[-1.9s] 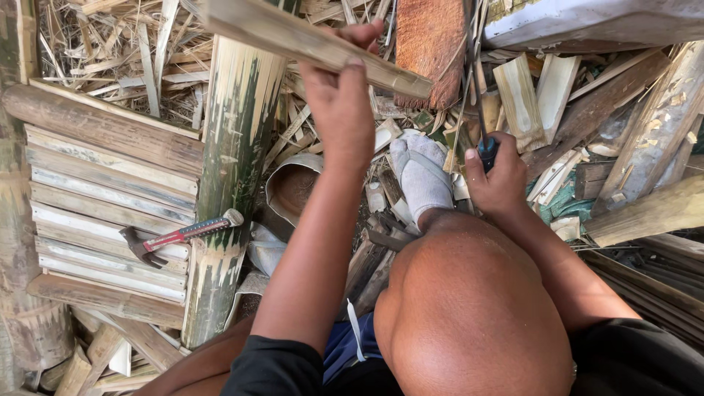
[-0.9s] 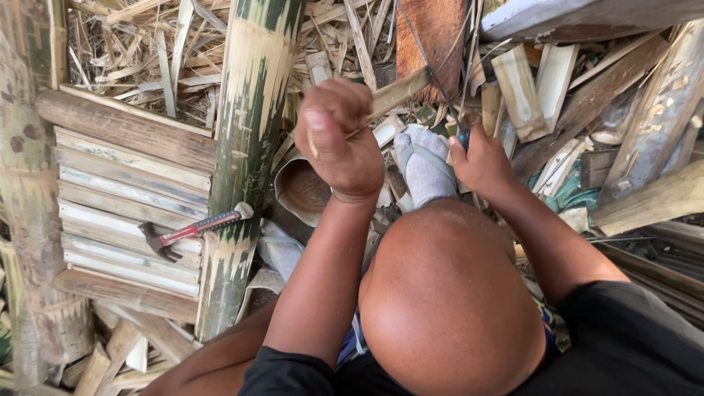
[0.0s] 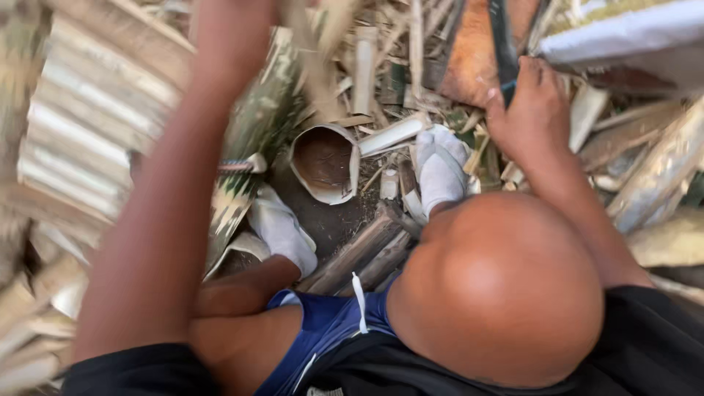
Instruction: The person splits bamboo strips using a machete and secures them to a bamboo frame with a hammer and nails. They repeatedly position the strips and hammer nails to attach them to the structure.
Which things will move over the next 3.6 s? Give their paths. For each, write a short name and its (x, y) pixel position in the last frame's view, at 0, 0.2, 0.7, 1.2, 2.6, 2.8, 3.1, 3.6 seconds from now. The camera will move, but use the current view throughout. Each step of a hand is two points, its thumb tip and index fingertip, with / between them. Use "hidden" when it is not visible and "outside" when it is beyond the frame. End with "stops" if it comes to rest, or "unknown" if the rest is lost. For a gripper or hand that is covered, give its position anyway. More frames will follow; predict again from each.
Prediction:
pale bamboo strip: (311, 61) (148, 102) (165, 201) (161, 218) hidden (175, 207) (179, 211) (167, 231)
machete with black and blue handle: (502, 38) (407, 45) (236, 177) (123, 265) stops
red-handled claw hammer: (220, 167) (220, 167) (220, 167) (199, 147) (212, 138) (210, 137) (209, 137) (219, 139)
left hand: (315, 6)/(315, 7) (147, 88)/(149, 88) (125, 189)/(129, 186) (145, 202)/(115, 193) unknown
right hand: (500, 94)/(531, 63) (454, 85)/(463, 47) (193, 207)/(185, 188) (202, 182)/(182, 168) (223, 172)/(196, 146) (222, 172)/(195, 146) (221, 171)/(192, 145) (223, 171)/(217, 153)

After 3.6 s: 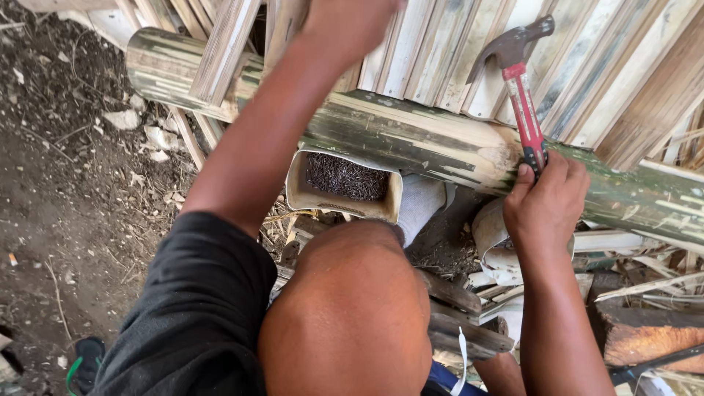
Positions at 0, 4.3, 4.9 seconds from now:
pale bamboo strip: (374, 64) (365, 13) hidden
red-handled claw hammer: (525, 113) outside outside
left hand: (406, 20)/(388, 9) outside unknown
right hand: (528, 169)/(547, 156) outside (472, 22)/(483, 40)

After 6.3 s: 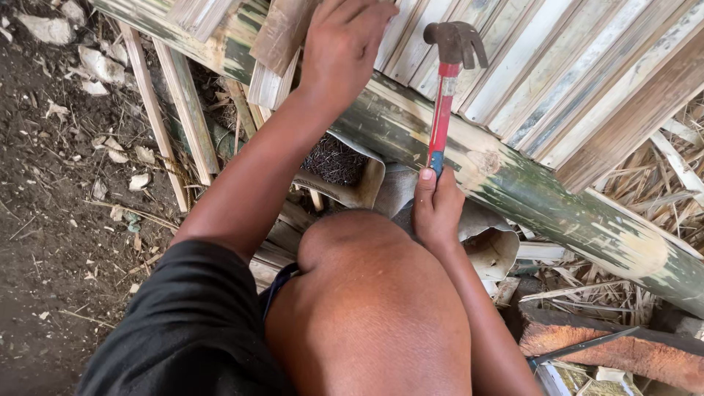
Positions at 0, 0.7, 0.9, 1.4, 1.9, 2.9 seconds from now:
red-handled claw hammer: (442, 116) (431, 105) (444, 112) (483, 143) (421, 98) (425, 116)
right hand: (426, 169)/(427, 177) (415, 155)/(416, 163) (417, 161)/(417, 163) (429, 182)/(421, 173) (415, 150)/(420, 156) (417, 166)/(427, 169)

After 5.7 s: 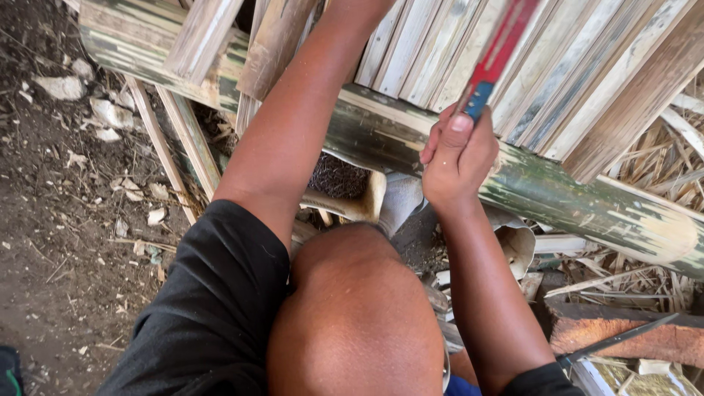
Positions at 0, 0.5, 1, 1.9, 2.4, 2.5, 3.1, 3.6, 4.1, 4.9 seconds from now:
red-handled claw hammer: (500, 49) (448, 37) (473, 64) (516, 150) stops
wide brown bamboo slat: (275, 46) (275, 46) (275, 46) outside outside outside outside outside outside outside
right hand: (459, 112)/(444, 122) (446, 95)/(451, 112) (469, 132)/(481, 139) (617, 190)/(632, 185) outside outside outside outside outside outside

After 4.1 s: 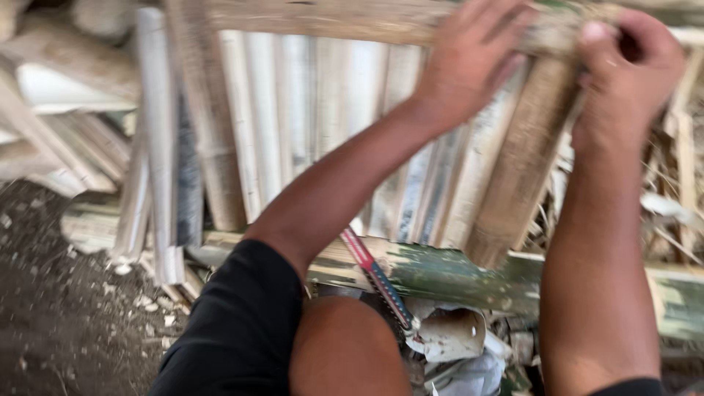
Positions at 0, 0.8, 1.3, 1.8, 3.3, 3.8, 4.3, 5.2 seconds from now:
machete with black and blue handle: outside outside outside (615, 390) (598, 372) (623, 368) outside (637, 367)
wide brown bamboo slat: (401, 19) (373, 36) (514, 202) outside (541, 339) (554, 346) (582, 349) (552, 341)
left hand: (516, 59)/(527, 12) (509, 61)/(505, 17) unknown
right hand: (589, 31)/(606, 18) (555, 33)/(571, 29) unknown

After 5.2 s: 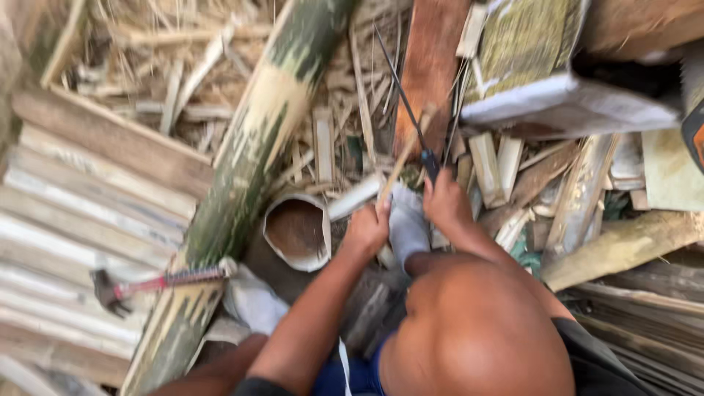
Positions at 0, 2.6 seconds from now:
machete with black and blue handle: (407, 105) (211, 242)
red-handled claw hammer: (154, 283) (175, 279)
left hand: (390, 188)/(377, 196) (64, 254)/(77, 254)
right hand: (428, 172)/(443, 165) (204, 286)/(183, 272)

